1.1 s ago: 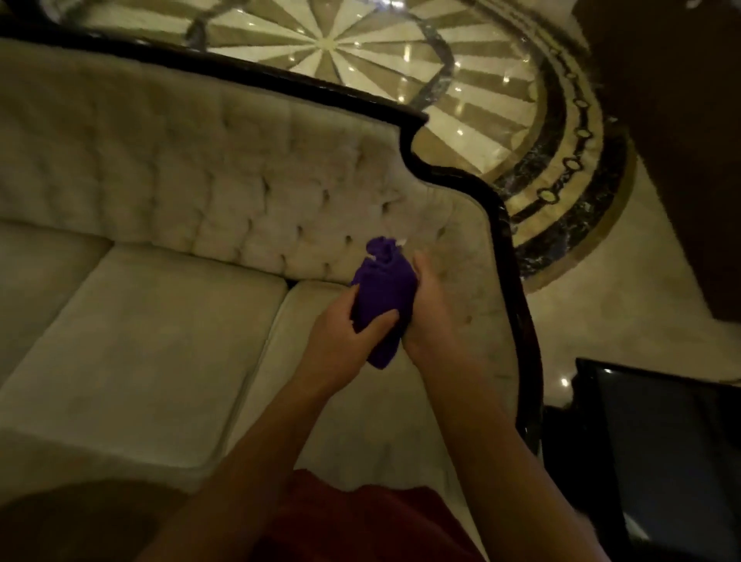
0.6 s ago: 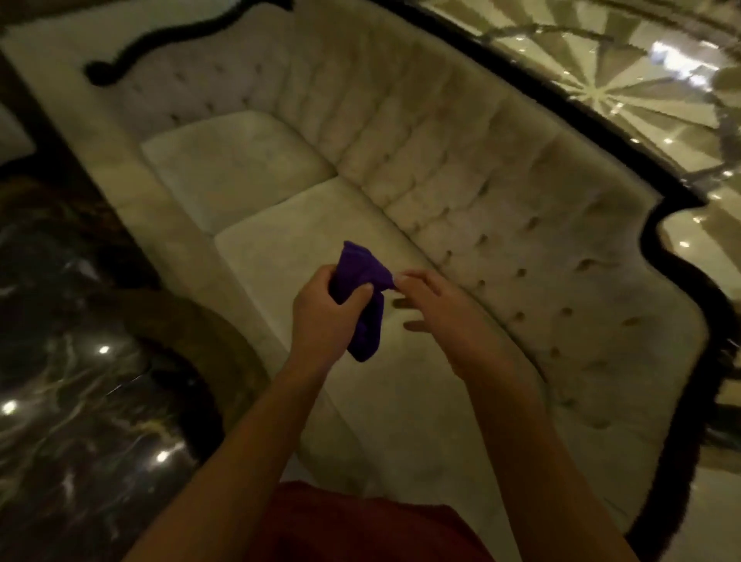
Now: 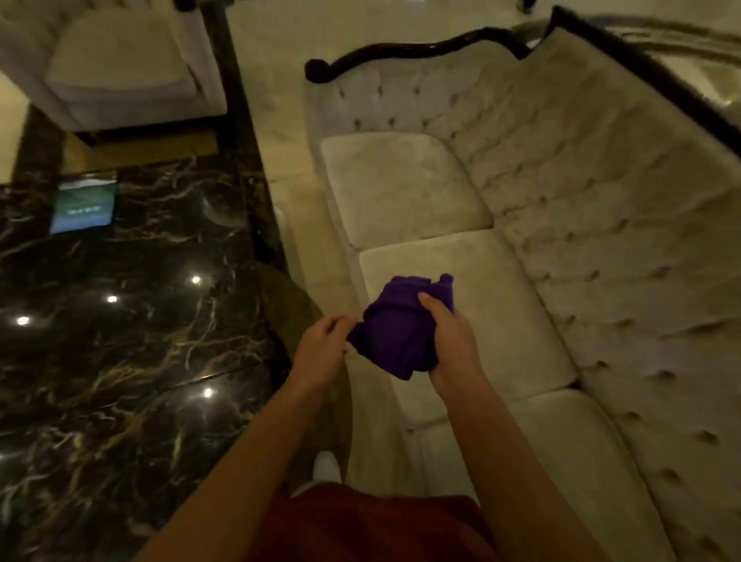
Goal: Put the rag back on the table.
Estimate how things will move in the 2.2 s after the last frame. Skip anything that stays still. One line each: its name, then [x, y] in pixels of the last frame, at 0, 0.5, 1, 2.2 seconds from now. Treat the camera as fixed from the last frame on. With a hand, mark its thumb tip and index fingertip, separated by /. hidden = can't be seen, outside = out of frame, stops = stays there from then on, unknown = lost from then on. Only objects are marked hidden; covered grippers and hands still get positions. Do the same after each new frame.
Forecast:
purple rag: [402, 327] [305, 230] [203, 212] [223, 357]
left hand: [354, 317]/[361, 316] [275, 201]/[298, 226] [167, 203]/[181, 213] [205, 380]/[211, 380]
right hand: [414, 297]/[415, 292] [299, 207]/[293, 205] [183, 189]/[190, 201] [207, 352]/[208, 351]

